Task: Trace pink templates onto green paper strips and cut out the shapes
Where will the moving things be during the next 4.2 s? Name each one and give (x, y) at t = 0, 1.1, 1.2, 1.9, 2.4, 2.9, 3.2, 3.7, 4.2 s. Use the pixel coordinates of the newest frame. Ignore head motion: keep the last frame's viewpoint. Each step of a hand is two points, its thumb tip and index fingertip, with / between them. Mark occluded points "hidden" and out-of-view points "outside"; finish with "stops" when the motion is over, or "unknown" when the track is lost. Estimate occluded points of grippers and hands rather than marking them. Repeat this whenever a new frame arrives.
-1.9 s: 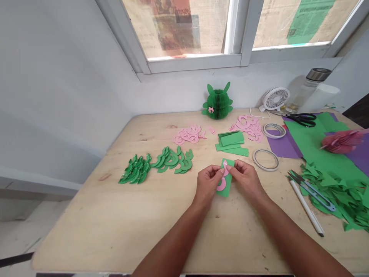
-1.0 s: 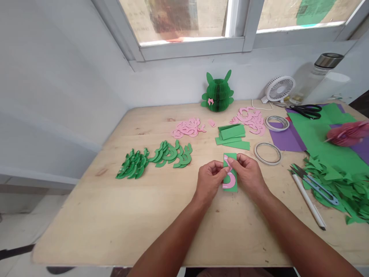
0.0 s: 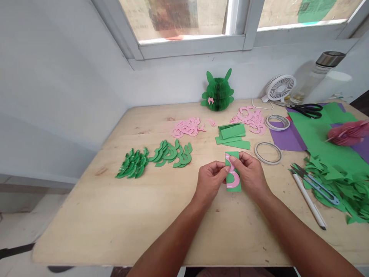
left hand: (233, 166)/(231, 170) (230, 165)/(233, 172) (231, 166)/(233, 173) (234, 171)/(234, 172) (232, 170)/(232, 172) (231, 168)/(230, 171) (231, 168)/(230, 173) (230, 172)/(231, 175) (230, 173)/(233, 176)
right hand: (229, 157)/(236, 166) (231, 156)/(235, 163) (231, 156)/(235, 162) (232, 156)/(234, 159) (231, 157)/(234, 162) (227, 159)/(227, 159) (227, 159)/(230, 162) (229, 158)/(232, 164) (229, 158)/(234, 165)

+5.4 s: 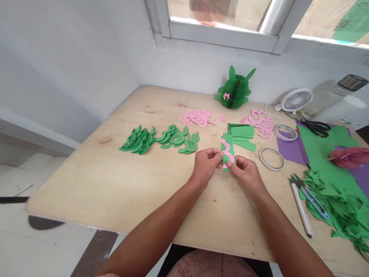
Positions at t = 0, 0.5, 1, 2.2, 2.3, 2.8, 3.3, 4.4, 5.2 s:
green paper strip: (228, 154) (228, 154) (228, 154) (227, 154) (227, 154) (232, 159) (227, 180) (225, 180) (223, 179)
pink 3-shaped paper template: (227, 153) (227, 153) (227, 153) (227, 155) (227, 155) (231, 160) (227, 181) stops
left hand: (225, 154)/(226, 157) (225, 154)/(226, 156) (224, 154)/(225, 158) (225, 156)/(224, 157) (226, 156)/(224, 158) (227, 162)/(227, 164) (223, 181)/(225, 185) (224, 179)/(223, 186) (211, 180)/(216, 176)
right hand: (225, 163)/(228, 168) (225, 163)/(232, 171) (225, 163)/(232, 171) (224, 164)/(230, 170) (224, 164)/(230, 170) (240, 167)/(238, 166) (237, 189)/(228, 183) (233, 186)/(226, 177) (233, 185)/(226, 178)

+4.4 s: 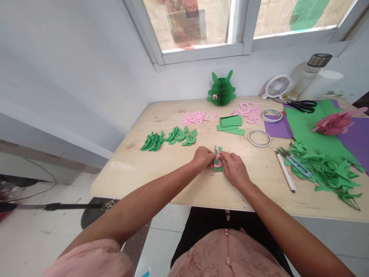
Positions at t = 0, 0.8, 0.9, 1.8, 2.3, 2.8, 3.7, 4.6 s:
left hand: (217, 158)/(216, 162) (206, 159)/(210, 157) (208, 163)/(213, 160) (209, 166)/(215, 161) (209, 166)/(214, 162) (206, 163)/(215, 159) (210, 164)/(215, 162) (210, 165)/(214, 162)
right hand: (224, 161)/(217, 156) (224, 161)/(217, 156) (224, 161)/(217, 156) (222, 159)/(215, 155) (218, 154)/(213, 150) (217, 154)/(213, 151) (215, 157)/(213, 151) (215, 157)/(213, 150)

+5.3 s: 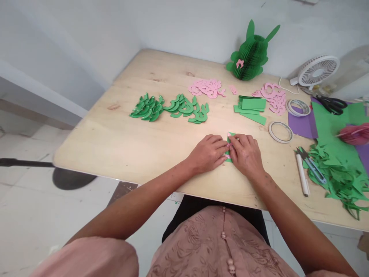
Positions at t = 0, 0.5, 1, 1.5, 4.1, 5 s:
white marker pen: (302, 173) (302, 173) (302, 173) (302, 173) (303, 171) (242, 138)
right hand: (231, 146)/(228, 138) (231, 146)/(228, 137) (232, 147)/(229, 138) (232, 148)/(228, 140) (307, 171)/(304, 170) (236, 139)/(232, 128)

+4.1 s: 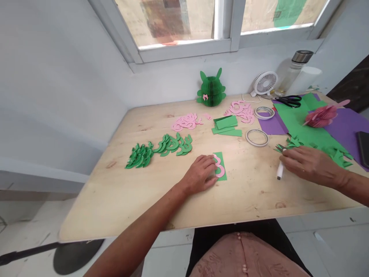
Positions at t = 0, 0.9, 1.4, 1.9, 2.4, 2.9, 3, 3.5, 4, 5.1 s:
white marker pen: (281, 165) (221, 154) (216, 155) (217, 154) (219, 153) (230, 147) (230, 147) (223, 153) stops
left hand: (216, 177)/(218, 173) (215, 174)/(215, 172) (215, 173)/(215, 172) (215, 174)/(215, 171) (215, 173)/(215, 172) (215, 173)/(214, 171) (215, 172)/(215, 170) (215, 172)/(214, 171) (215, 172)/(214, 172) (215, 173)/(218, 164)
right hand: (283, 165)/(283, 164) (217, 156)/(211, 149) (215, 159)/(205, 149) (215, 157)/(206, 149) (215, 155)/(208, 150) (218, 147)/(219, 147) (218, 147)/(220, 149) (215, 152)/(209, 145) stops

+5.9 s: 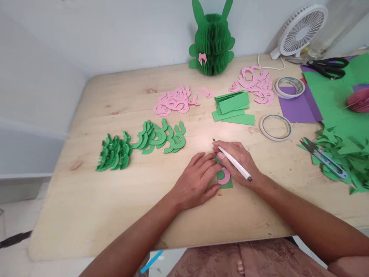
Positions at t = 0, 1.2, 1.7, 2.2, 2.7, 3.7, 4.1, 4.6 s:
left hand: (219, 184)/(224, 170) (220, 183)/(219, 177) (222, 194)/(217, 190) (222, 192)/(219, 181) (220, 192)/(217, 184) (213, 178)/(214, 181) stops

